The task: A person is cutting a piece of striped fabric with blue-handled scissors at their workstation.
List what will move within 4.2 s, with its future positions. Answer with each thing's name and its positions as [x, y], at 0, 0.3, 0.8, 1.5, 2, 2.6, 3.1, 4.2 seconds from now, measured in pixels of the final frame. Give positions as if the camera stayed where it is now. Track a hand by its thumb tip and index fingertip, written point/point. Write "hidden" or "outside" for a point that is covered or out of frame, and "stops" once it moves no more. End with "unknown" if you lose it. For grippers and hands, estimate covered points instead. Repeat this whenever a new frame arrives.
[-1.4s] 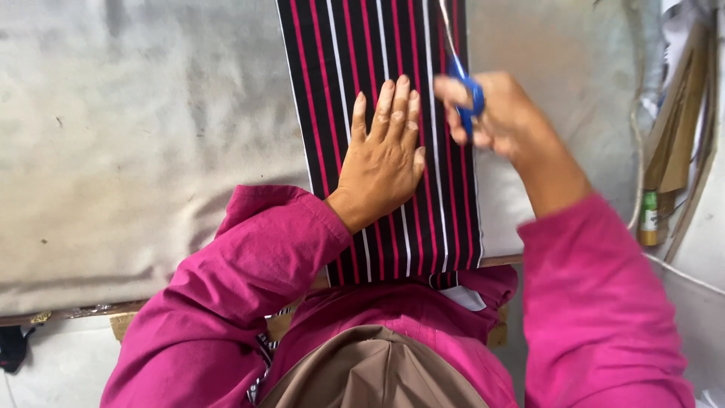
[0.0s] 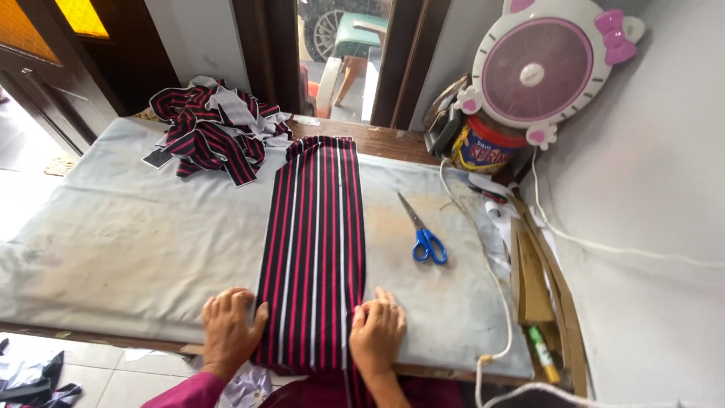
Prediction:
wide striped fabric piece: [314, 255] [325, 255] [312, 249] [296, 248] [309, 272] [313, 297] [319, 277] [308, 274]
narrow striped fabric strip with white back: [356, 300] [375, 302] [357, 299] [339, 288] [365, 314] [368, 330] [366, 331] [321, 316]
left hand: [265, 308]/[253, 300] [275, 312]/[260, 305] [256, 310]/[250, 310] [262, 355]/[263, 349] [265, 400]/[253, 389] outside [356, 247]/[356, 226] [326, 356]/[321, 353]
right hand: [361, 309]/[365, 311] [368, 314]/[372, 317] [354, 313]/[356, 315] [373, 347]/[376, 339] outside outside outside [418, 253]/[427, 244]

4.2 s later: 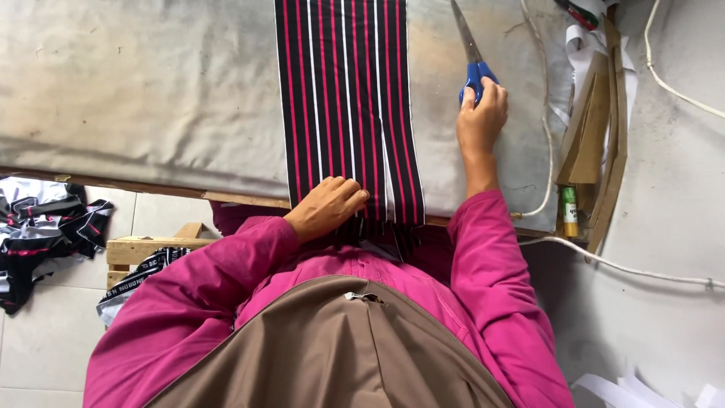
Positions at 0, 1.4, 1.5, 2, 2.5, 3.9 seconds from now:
blue-handled scissors: [475, 66] [438, 208] [439, 212] [411, 205] [402, 186] [400, 152]
wide striped fabric piece: [346, 113] [360, 136] [359, 137] [363, 140] [361, 135] [362, 121]
left hand: [366, 201]/[360, 198] [373, 93]/[371, 63] [373, 93]/[371, 63] [374, 106]/[366, 74] [378, 107]/[373, 76] [379, 106]/[377, 75]
right hand: [470, 90]/[484, 78] [434, 232]/[443, 227] [429, 234]/[440, 232] [419, 218]/[406, 236] [400, 199]/[396, 215] [395, 161]/[392, 181]

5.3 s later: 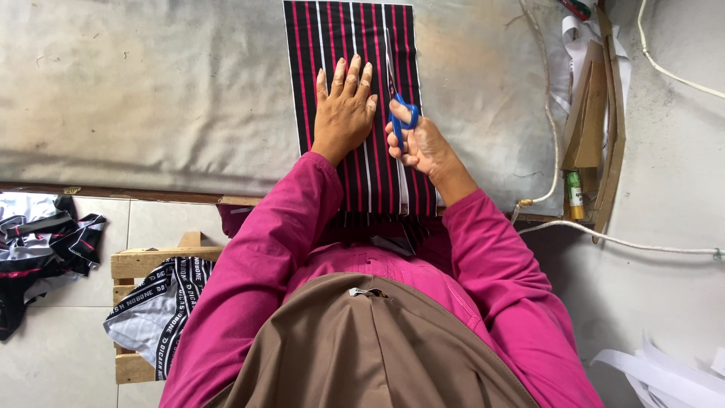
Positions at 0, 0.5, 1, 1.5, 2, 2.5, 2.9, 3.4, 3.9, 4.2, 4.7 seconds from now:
blue-handled scissors: [394, 96] [392, 80] [395, 73] [395, 65] [445, 70] [415, 91] [411, 78] [409, 81] [402, 79] [400, 82] [471, 54]
wide striped fabric piece: [351, 111] [351, 109] [351, 109] [352, 113] [359, 116] [359, 118] [358, 120] [360, 124] [358, 124] stops
left hand: [374, 96]/[370, 65] [372, 95]/[369, 64] [374, 96]/[370, 64] [374, 98]/[370, 65] [373, 101]/[370, 67] [361, 91]/[355, 82] [336, 82]/[330, 84] [328, 81]/[327, 79] [328, 80]/[327, 79] [330, 80]/[328, 79] [331, 80]/[331, 74]
right hand: [391, 101]/[387, 128] [385, 81]/[383, 110] [385, 75]/[385, 99] [383, 65]/[382, 92] [425, 67]/[418, 90] [408, 85]/[393, 119] [402, 73]/[391, 108] [399, 74]/[390, 107] [392, 79]/[387, 111] [391, 79]/[389, 109] [458, 77]/[477, 59]

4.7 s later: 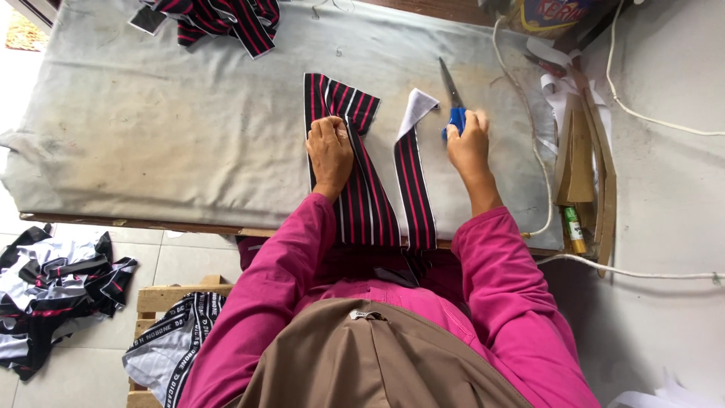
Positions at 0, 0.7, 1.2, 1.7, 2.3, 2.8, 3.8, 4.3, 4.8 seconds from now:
blue-handled scissors: [455, 105] [444, 88] [444, 88] [444, 88] [445, 77] [476, 81] stops
wide striped fabric piece: [355, 161] [332, 146] [332, 146] [332, 146] [316, 129] [309, 127] [325, 110] [325, 119] [362, 142]
narrow striped fabric strip with white back: [413, 193] [421, 150] [442, 131] [393, 170] [165, 12] stops
left hand: [339, 130]/[339, 125] [416, 184]/[406, 171] [415, 203]/[407, 160] [390, 171]/[395, 150] [329, 125]/[301, 95] [308, 115]/[304, 112] [342, 155]/[341, 139] [370, 118]/[355, 93] [340, 197]/[341, 183]
right hand: [450, 126]/[466, 111] [489, 99]/[482, 101] [486, 132]/[477, 124] [399, 173]/[400, 148] [438, 105]/[446, 86] [435, 103]/[448, 89] [379, 57]/[367, 36] [404, 106]/[386, 91] [412, 95]/[410, 89]

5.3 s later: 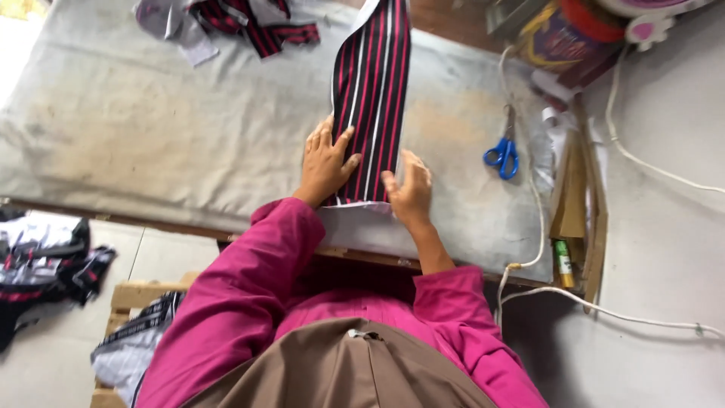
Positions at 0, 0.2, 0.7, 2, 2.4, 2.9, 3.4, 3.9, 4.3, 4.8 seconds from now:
blue-handled scissors: [505, 145] [505, 145] [505, 145] [505, 145] [489, 126] [437, 202] [385, 215] [393, 207] [396, 202] [391, 198]
wide striped fabric piece: [369, 108] [369, 114] [379, 100] [383, 83] [388, 93] [377, 109] [376, 117] [372, 121] stops
left hand: [358, 158]/[351, 129] [342, 181]/[326, 144] [354, 188]/[353, 157] [362, 158]/[365, 153] [370, 147]/[369, 153] [377, 149]/[378, 126] [375, 145]/[373, 122] stops
right hand: [382, 173]/[401, 152] [380, 197]/[401, 189] [395, 191]/[398, 182] [410, 148]/[415, 143] [482, 139]/[485, 143] [447, 224]/[437, 219] [397, 236]/[379, 251] [396, 224]/[391, 240] [404, 215]/[393, 234] [396, 213]/[390, 230]

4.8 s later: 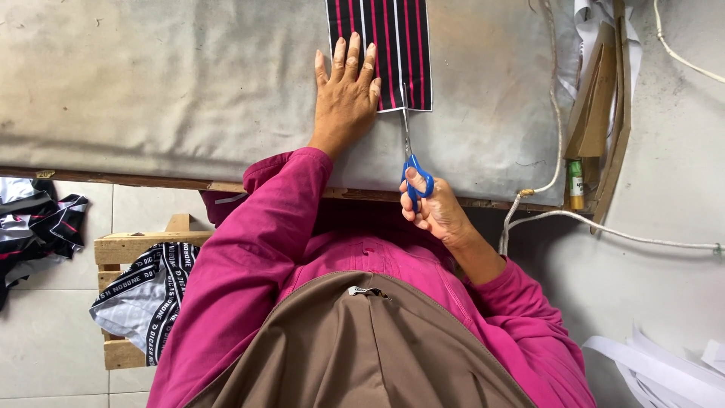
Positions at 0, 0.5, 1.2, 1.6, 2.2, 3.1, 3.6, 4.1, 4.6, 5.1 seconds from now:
blue-handled scissors: [410, 159] [408, 144] [407, 132] [405, 115] [404, 96] [410, 63] [412, 53] [405, 34] [403, 10] outside
wide striped fabric piece: [379, 50] [378, 45] [379, 40] [378, 36] [377, 37] [378, 8] outside outside outside outside
left hand: [377, 80]/[373, 45] [376, 81]/[373, 45] [378, 81]/[374, 45] [380, 82]/[373, 46] [388, 89]/[366, 44] [390, 92]/[368, 42] [389, 45]/[376, 23] [383, 26]/outside stops
right hand: [409, 169]/[402, 189] [407, 154]/[401, 175] [402, 144]/[401, 162] [396, 125]/[398, 146] [394, 100]/[395, 125] [396, 65]/[397, 93] [396, 60]/[398, 88] [392, 45]/[392, 76] [389, 16]/[387, 53] outside/[385, 31]

